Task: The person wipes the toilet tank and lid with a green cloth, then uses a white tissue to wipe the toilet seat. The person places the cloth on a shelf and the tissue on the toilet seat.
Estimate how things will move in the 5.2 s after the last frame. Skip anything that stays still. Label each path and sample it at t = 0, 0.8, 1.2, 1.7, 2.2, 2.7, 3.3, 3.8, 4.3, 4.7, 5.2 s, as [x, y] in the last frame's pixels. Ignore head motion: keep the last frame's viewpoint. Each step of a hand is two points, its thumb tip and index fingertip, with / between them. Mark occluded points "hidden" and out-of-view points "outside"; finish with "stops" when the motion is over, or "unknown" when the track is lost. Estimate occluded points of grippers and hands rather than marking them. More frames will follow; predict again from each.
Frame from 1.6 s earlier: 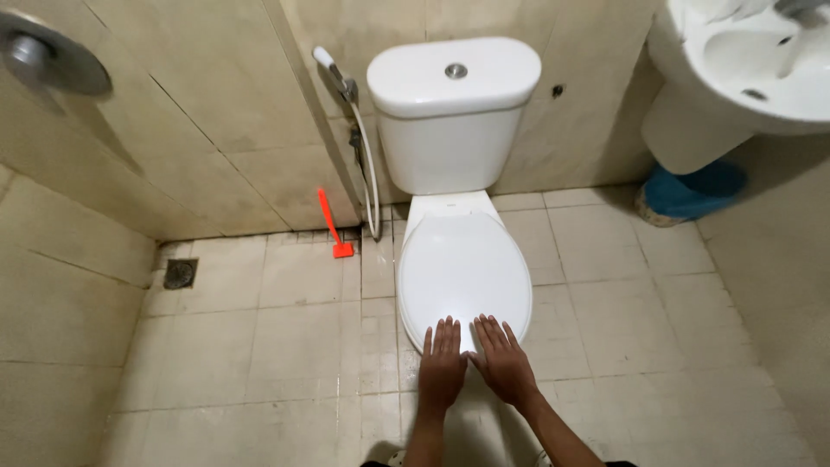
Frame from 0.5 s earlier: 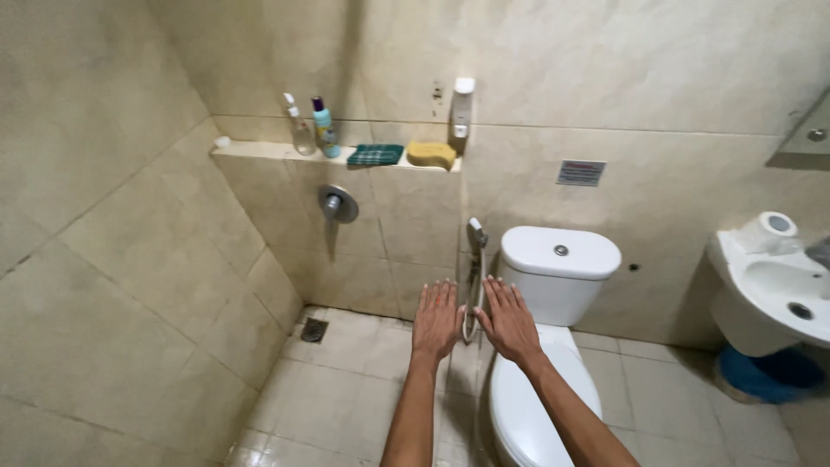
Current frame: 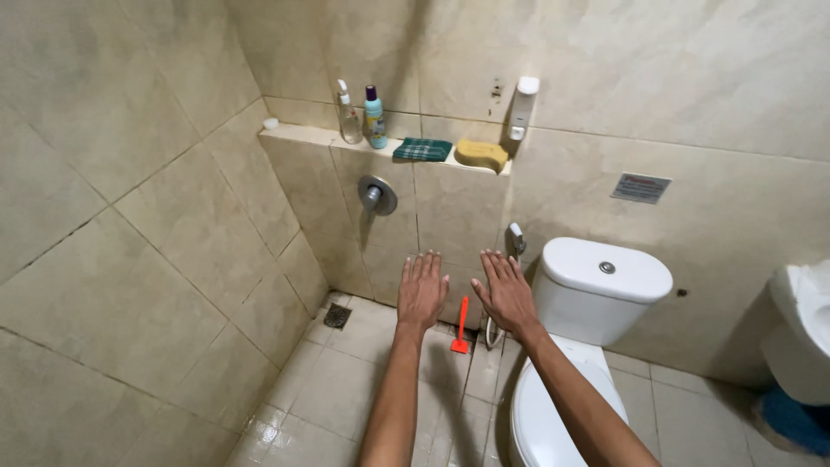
clear spray bottle with white nozzle: [348, 115] [348, 115] [348, 115] [348, 115] [370, 120] [364, 133] [429, 178] [498, 225] [523, 276] [571, 343] [712, 439]
left hand: [447, 277]/[436, 253] [402, 200]/[396, 176] [376, 151]/[364, 129] [371, 123]/[371, 105] [367, 127]/[372, 104] [359, 142]/[365, 119] [419, 196]/[433, 171] [471, 230]/[496, 202] [497, 277]/[521, 248] [527, 329]/[562, 305] [667, 409]/[678, 374]
right hand: [473, 281]/[485, 251] [426, 191]/[429, 168] [382, 153]/[385, 129] [363, 125]/[375, 107] [375, 115]/[377, 107] [358, 138]/[365, 125] [427, 190]/[434, 174] [491, 224]/[503, 203] [516, 268]/[527, 247] [558, 326]/[576, 308] [666, 396]/[677, 375]

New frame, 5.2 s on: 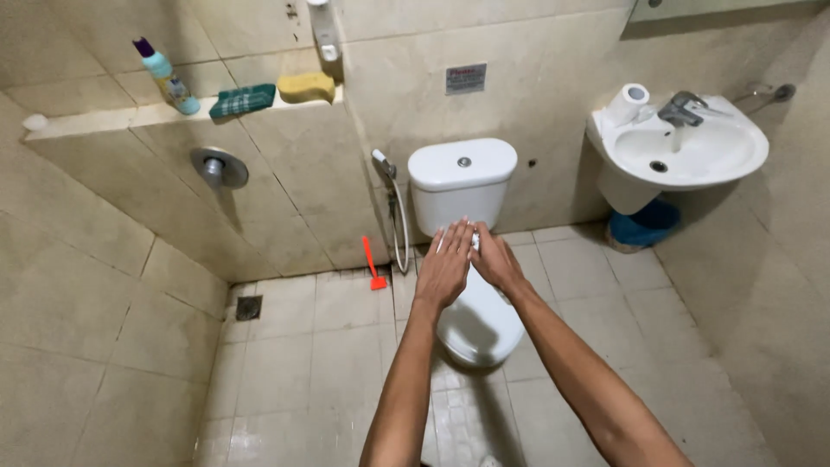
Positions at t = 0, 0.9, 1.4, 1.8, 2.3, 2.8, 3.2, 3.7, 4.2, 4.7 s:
clear spray bottle with white nozzle: [493, 263] [548, 284] [583, 270] [569, 297] [531, 325] [522, 329] [519, 330] [518, 329] [513, 329] [520, 335]
left hand: [467, 255]/[468, 225] [497, 283]/[512, 249] [539, 281]/[544, 247] [542, 302]/[534, 278] [508, 329]/[499, 311] [501, 328]/[493, 312] [499, 328]/[491, 311] [491, 332]/[488, 314] [487, 332]/[486, 312] [490, 333]/[492, 309]
right hand: [468, 246]/[474, 226] [513, 271]/[524, 249] [542, 265]/[546, 249] [532, 293]/[536, 277] [504, 320]/[506, 306] [495, 317]/[498, 307] [490, 315]/[495, 306] [488, 316]/[493, 307] [488, 317]/[489, 304] [493, 321]/[496, 307]

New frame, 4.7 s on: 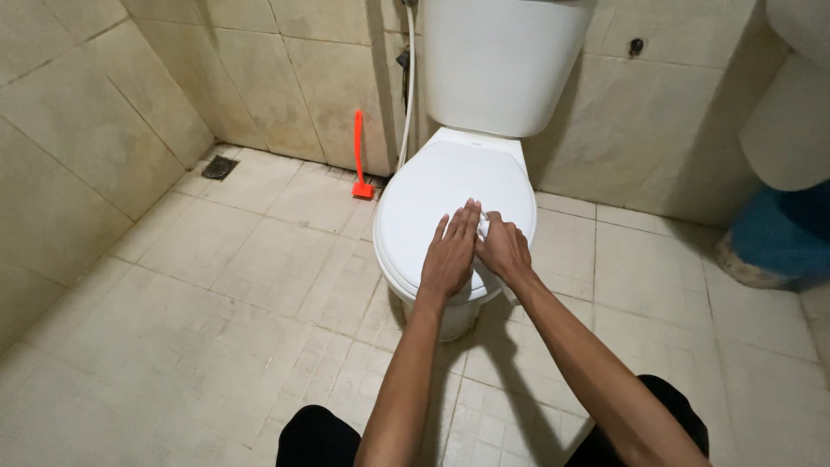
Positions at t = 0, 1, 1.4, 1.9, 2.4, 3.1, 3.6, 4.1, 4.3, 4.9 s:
clear spray bottle with white nozzle: [504, 253] [529, 245] [526, 249] [519, 247] [525, 251] [525, 256] [517, 252] [492, 246] [486, 246] [463, 243]
left hand: [460, 248]/[475, 203] [472, 245]/[485, 206] [466, 248]/[482, 210] [461, 249]/[474, 211] [473, 251]/[481, 213] [480, 255]/[487, 216] [468, 253]/[475, 213] [440, 252]/[446, 210] [435, 249]/[438, 209] [407, 257]/[407, 218]
right hand: [472, 235]/[489, 219] [493, 229]/[510, 217] [489, 232]/[505, 220] [483, 233]/[500, 219] [489, 236]/[508, 223] [492, 239]/[507, 226] [480, 236]/[497, 227] [455, 233]/[470, 217] [449, 234]/[463, 219] [424, 241]/[432, 220]

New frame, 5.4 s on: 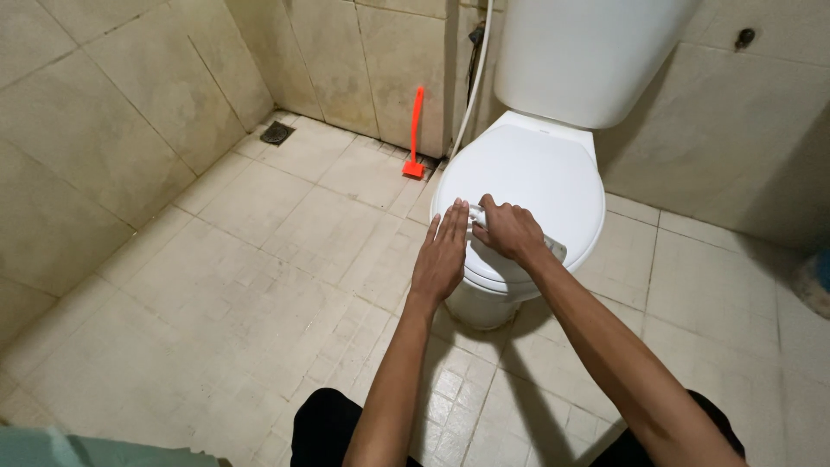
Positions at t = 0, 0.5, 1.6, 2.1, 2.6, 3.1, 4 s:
clear spray bottle with white nozzle: [517, 233] [516, 234] [540, 238] [560, 242] [564, 246] [578, 253] [599, 258]
left hand: [450, 245]/[462, 203] [452, 244]/[461, 205] [487, 243]/[485, 205] [503, 245]/[513, 203] [508, 247]/[520, 205] [524, 248]/[533, 209] [543, 252]/[557, 214]
right hand: [476, 227]/[487, 209] [476, 228]/[488, 212] [500, 227]/[514, 211] [518, 226]/[534, 209] [527, 229]/[543, 218] [538, 231]/[555, 222] [560, 235]/[579, 225]

